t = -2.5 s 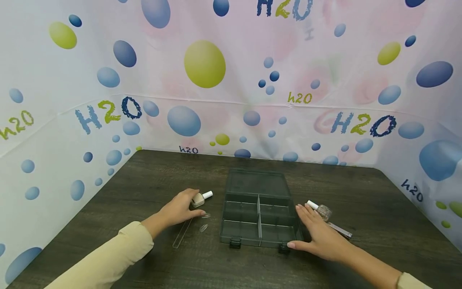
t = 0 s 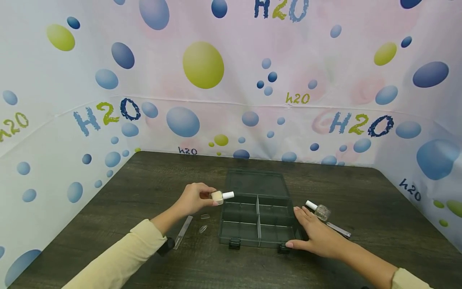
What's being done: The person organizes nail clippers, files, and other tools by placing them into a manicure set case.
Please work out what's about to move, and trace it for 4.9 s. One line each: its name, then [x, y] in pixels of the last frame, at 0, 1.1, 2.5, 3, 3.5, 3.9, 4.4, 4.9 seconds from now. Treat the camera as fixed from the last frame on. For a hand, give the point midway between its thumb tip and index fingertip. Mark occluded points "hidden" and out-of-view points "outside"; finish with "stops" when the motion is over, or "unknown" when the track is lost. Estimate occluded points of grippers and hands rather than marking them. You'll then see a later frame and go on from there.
beige nail polish bottle with white cap: [221, 197] [239, 204] stops
left hand: [216, 198] [236, 205] [234, 199] [218, 201] [203, 218] [203, 219] [203, 220] [206, 215]

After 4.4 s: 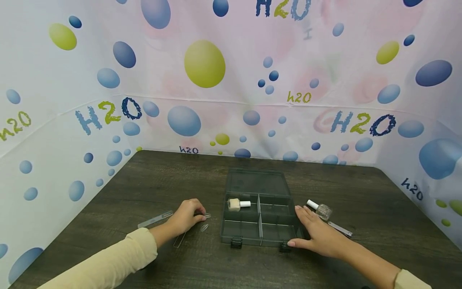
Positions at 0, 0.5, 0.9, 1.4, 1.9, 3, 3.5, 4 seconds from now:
clear artificial nail tip: [207, 216] [210, 211] [217, 204] [238, 215] [250, 229] stops
left hand: [204, 219] [207, 214] [214, 208] [235, 219] [249, 231] [247, 219] [224, 208] [208, 224]

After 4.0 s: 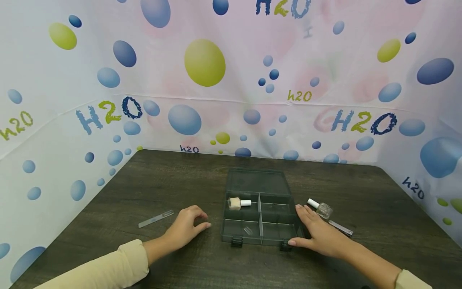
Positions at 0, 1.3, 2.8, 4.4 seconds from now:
clear artificial nail tip: hidden [208, 225] [239, 222] [236, 230]
left hand: [209, 223] [205, 228] [236, 225] [224, 212]

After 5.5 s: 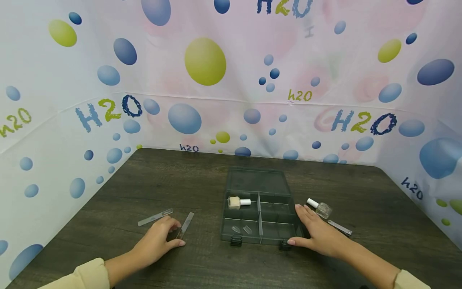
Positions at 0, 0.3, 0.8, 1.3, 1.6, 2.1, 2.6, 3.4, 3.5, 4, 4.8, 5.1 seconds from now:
clear glass nail file: [185, 227] [184, 227] [184, 225] [186, 226] [187, 227] [185, 227] [185, 225] [195, 217] [198, 216] [213, 214] [242, 214] [252, 215]
left hand: [182, 238] [179, 240] [174, 237] [173, 235] [173, 234] [173, 234] [174, 231] [183, 221] [186, 221] [199, 219] [227, 218] [237, 219]

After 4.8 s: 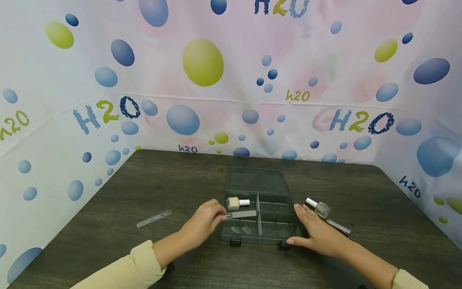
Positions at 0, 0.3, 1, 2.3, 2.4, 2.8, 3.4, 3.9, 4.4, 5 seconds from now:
clear glass nail file: [240, 214] [250, 215] [272, 222] [278, 228] stops
left hand: [226, 219] [236, 219] [259, 222] [269, 227] [269, 226] [269, 215] [250, 210] [228, 212] [207, 213] [177, 215]

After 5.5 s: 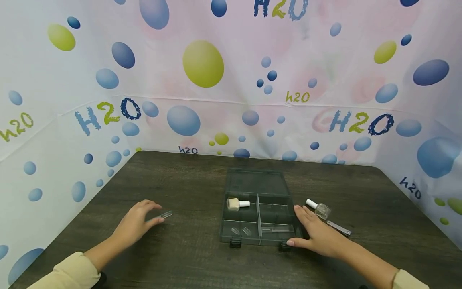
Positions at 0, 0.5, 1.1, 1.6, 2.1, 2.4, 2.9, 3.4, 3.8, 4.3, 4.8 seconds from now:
clear glass nail file: [159, 218] [159, 218] [154, 219] [155, 218] [158, 214] [160, 213] [170, 208] [180, 203] [194, 205] [212, 208] [229, 208]
left hand: [162, 216] [149, 222] [142, 225] [141, 224] [146, 221] [148, 219] [157, 214] [167, 209] [180, 211] [198, 215] [216, 217]

